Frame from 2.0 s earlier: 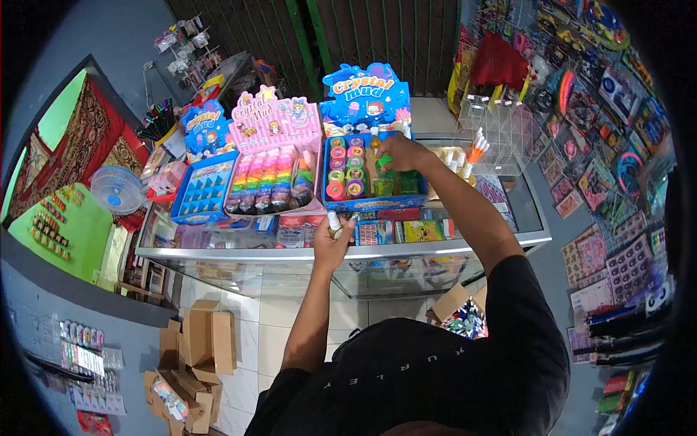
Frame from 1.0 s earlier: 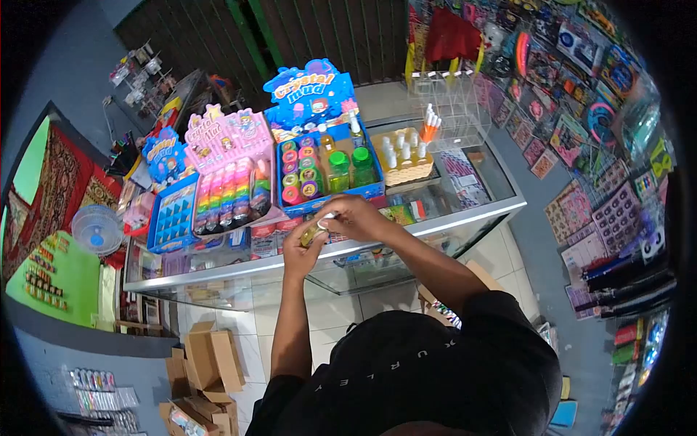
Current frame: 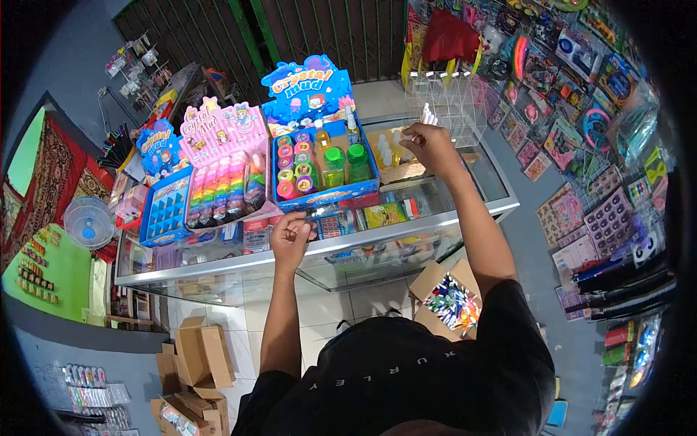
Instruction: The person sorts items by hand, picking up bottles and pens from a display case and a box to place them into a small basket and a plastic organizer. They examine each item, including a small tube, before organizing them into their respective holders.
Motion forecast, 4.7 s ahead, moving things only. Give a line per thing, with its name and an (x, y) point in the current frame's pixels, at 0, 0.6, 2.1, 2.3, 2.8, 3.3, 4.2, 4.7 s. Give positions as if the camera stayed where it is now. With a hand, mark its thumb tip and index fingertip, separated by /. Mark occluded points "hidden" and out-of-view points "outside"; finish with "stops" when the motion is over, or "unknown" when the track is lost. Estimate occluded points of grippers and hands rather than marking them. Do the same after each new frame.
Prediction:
right hand: (405, 144)/(408, 134) (401, 156)/(403, 147) (403, 146)/(399, 140) (400, 143)/(400, 137) (399, 139)/(401, 135) (419, 147)/(416, 137) (411, 140)/(410, 124) (419, 143)/(418, 137)

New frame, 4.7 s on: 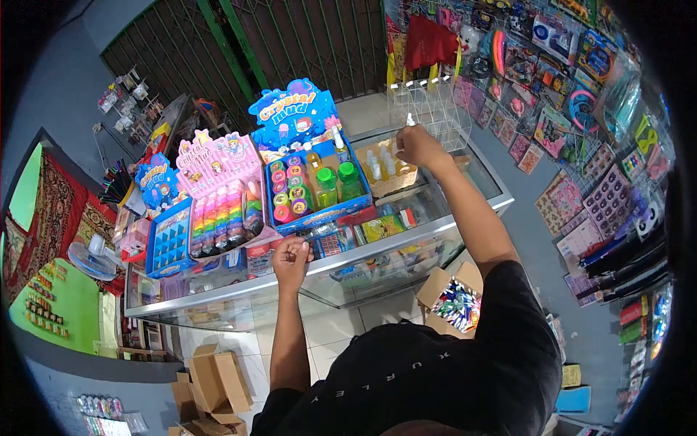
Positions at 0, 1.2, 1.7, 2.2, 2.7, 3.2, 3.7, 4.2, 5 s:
left hand: (305, 244)/(303, 240) (335, 263)/(332, 260) (412, 340)/(413, 332) (407, 333)/(404, 329) (406, 339)/(398, 336) (389, 353)/(383, 354) (384, 357)/(379, 359) (376, 363)/(371, 365) (382, 354)/(376, 356)
right hand: (405, 154)/(403, 148) (412, 298)/(417, 297) (446, 331)/(448, 330) (456, 350)/(459, 348) (467, 338)/(466, 340) (473, 320)/(474, 322) (462, 326)/(464, 322) (481, 328)/(486, 321) (479, 333)/(483, 329)

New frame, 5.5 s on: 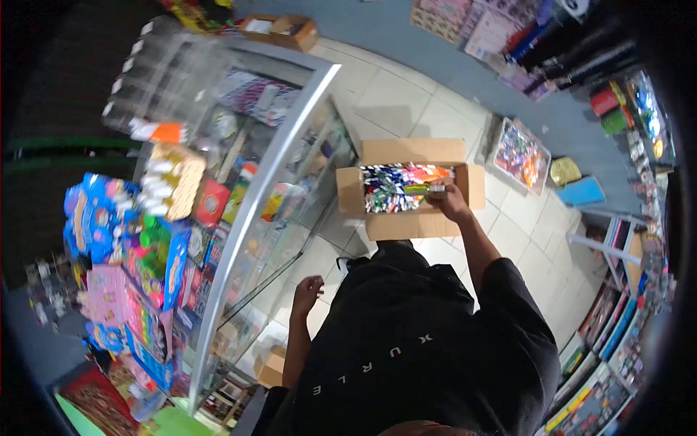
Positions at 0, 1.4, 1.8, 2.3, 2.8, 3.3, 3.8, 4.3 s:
green spray bottle with white label: (421, 189) (161, 288) (127, 261) (126, 230) (130, 220) stops
left hand: (320, 280)/(321, 279) (175, 328)/(171, 323) (181, 316)/(178, 316) stops
right hand: (432, 194)/(432, 188) (124, 290)/(129, 283) (104, 272)/(104, 264) (108, 235)/(103, 230) (113, 226)/(109, 219) (114, 225)/(107, 219) (106, 228)/(98, 222) (182, 295)/(177, 291)

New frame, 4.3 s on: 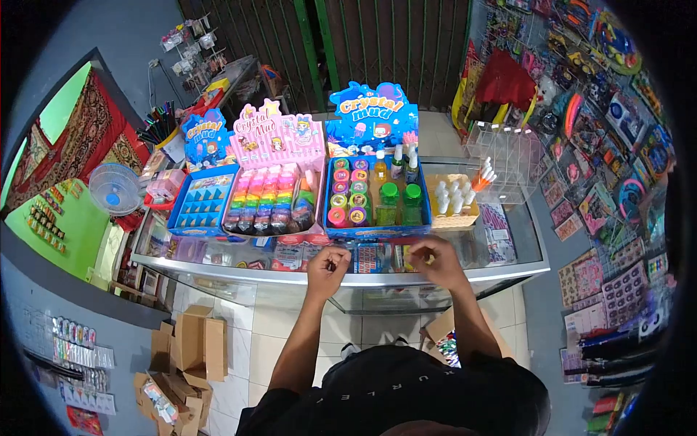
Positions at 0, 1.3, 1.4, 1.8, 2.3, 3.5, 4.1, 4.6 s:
left hand: (348, 256)/(346, 256) (420, 367)/(421, 364) (431, 365)/(431, 361) (436, 369)/(424, 369) (433, 380)/(423, 381) (431, 384)/(422, 385) (424, 389)/(410, 392) (425, 393)/(409, 397)
right hand: (409, 260)/(412, 254) (513, 359)/(514, 357) (514, 357)/(515, 355) (472, 375)/(471, 376) (459, 375)/(460, 371) (481, 366)/(479, 368) (467, 355)/(467, 357) (460, 360)/(463, 362)

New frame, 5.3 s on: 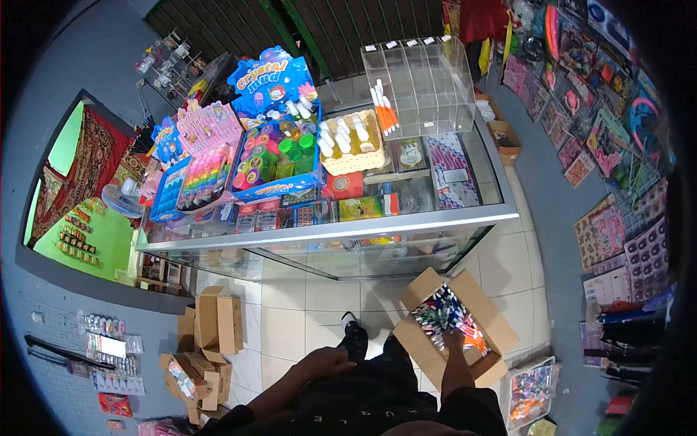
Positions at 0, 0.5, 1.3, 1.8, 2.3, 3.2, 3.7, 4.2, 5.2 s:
pink pen with white cap: hidden (449, 353) (331, 224) (290, 220) (287, 224) (326, 231) (425, 119) (412, 98) (398, 107)
small yellow bottle with white cap: hidden (457, 369) (316, 264) (263, 270) (278, 264) (332, 251) (448, 130) (422, 115) (329, 96)
left hand: (354, 367)/(339, 366) (351, 338)/(341, 337) (279, 251)/(289, 246) (237, 235)/(253, 226) (230, 231)/(247, 218) (291, 246)/(296, 232) (291, 261)/(286, 235) (279, 281)/(273, 259) (264, 291)/(260, 275)
right hand: (447, 331)/(449, 336) (441, 353)/(447, 350) (299, 254)/(297, 250) (244, 257)/(245, 251) (255, 253)/(261, 241) (300, 248)/(308, 231) (418, 109)/(425, 115) (397, 74)/(406, 75) (328, 81)/(323, 77)

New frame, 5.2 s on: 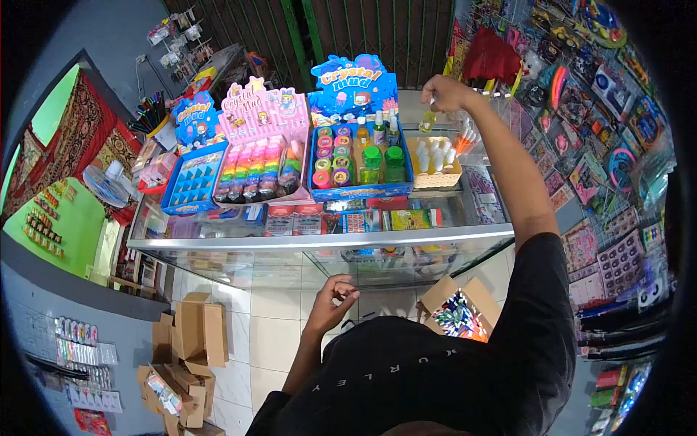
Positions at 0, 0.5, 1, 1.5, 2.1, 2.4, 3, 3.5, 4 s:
small yellow bottle with white cap: (428, 119) (419, 129) (415, 137) (416, 140) (417, 139) (417, 139) (417, 139) hidden hidden
right hand: (436, 107)/(428, 102) (427, 122)/(415, 116) (425, 133)/(410, 128) (425, 135)/(409, 126) (435, 217)/(434, 207) (416, 301)/(418, 295) (449, 324)/(449, 320) (451, 358)/(449, 361) (461, 327)/(458, 330)

